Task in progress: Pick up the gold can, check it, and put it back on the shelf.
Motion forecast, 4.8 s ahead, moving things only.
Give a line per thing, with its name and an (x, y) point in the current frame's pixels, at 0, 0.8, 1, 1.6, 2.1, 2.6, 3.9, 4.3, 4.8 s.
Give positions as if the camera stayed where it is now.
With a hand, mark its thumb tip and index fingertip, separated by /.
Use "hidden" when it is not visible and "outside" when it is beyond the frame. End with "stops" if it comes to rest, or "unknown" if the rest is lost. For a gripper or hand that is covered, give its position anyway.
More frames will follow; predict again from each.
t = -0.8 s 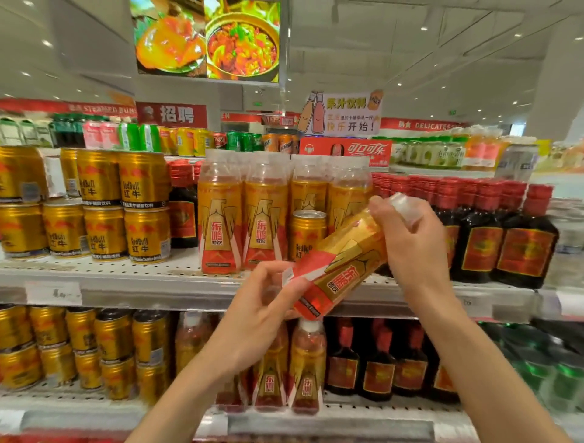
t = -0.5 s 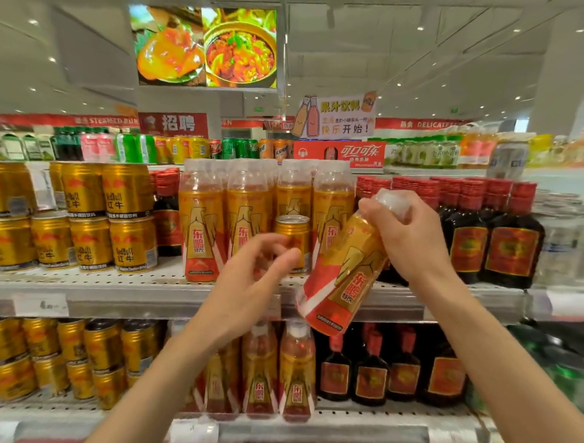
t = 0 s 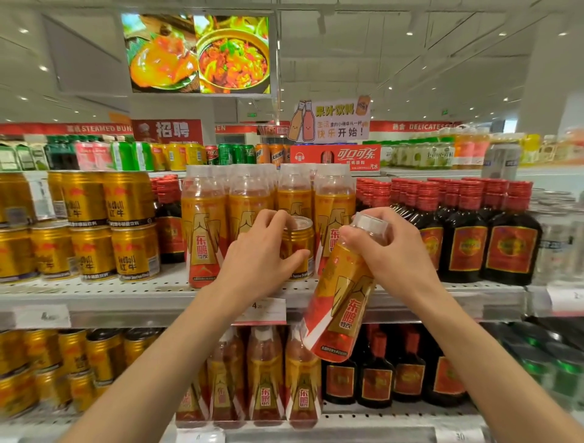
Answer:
orange energy drink bottle with clear cap: (345, 289) (348, 268) (328, 237) (292, 227) stops
gold Red Bull can: (297, 247) (277, 259) (245, 263) (237, 266) (240, 265) (235, 265) (182, 366) (50, 365) outside
left hand: (312, 248)/(294, 224) (287, 253)/(270, 217) (254, 254)/(239, 221) (247, 258)/(232, 224) (249, 254)/(234, 222) (238, 252)/(229, 221) (152, 350)/(168, 323) (11, 353)/(55, 324) outside
right hand: (343, 226)/(354, 220) (344, 208)/(358, 195) (323, 174)/(340, 161) (279, 199)/(298, 150) (291, 249)/(298, 192) (295, 261)/(298, 235) (176, 410)/(200, 353) (30, 409)/(71, 352) outside

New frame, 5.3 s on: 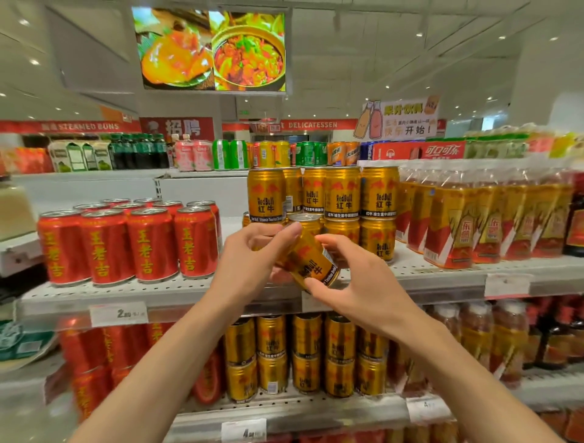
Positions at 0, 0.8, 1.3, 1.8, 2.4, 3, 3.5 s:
gold Red Bull can: (308, 258) (331, 224) (306, 189) (304, 193) stops
left hand: (298, 225)/(290, 229) (260, 211)/(237, 186) (279, 212)/(256, 185) (277, 212)/(256, 187) (279, 215)/(262, 188) (277, 218)/(256, 192) (275, 220)/(259, 193)
right hand: (303, 281)/(313, 234) (319, 244)/(345, 209) (294, 198)/(326, 169) (291, 201)/(326, 175) (296, 206)/(323, 173) (300, 218)/(322, 190) (300, 222)/(321, 190)

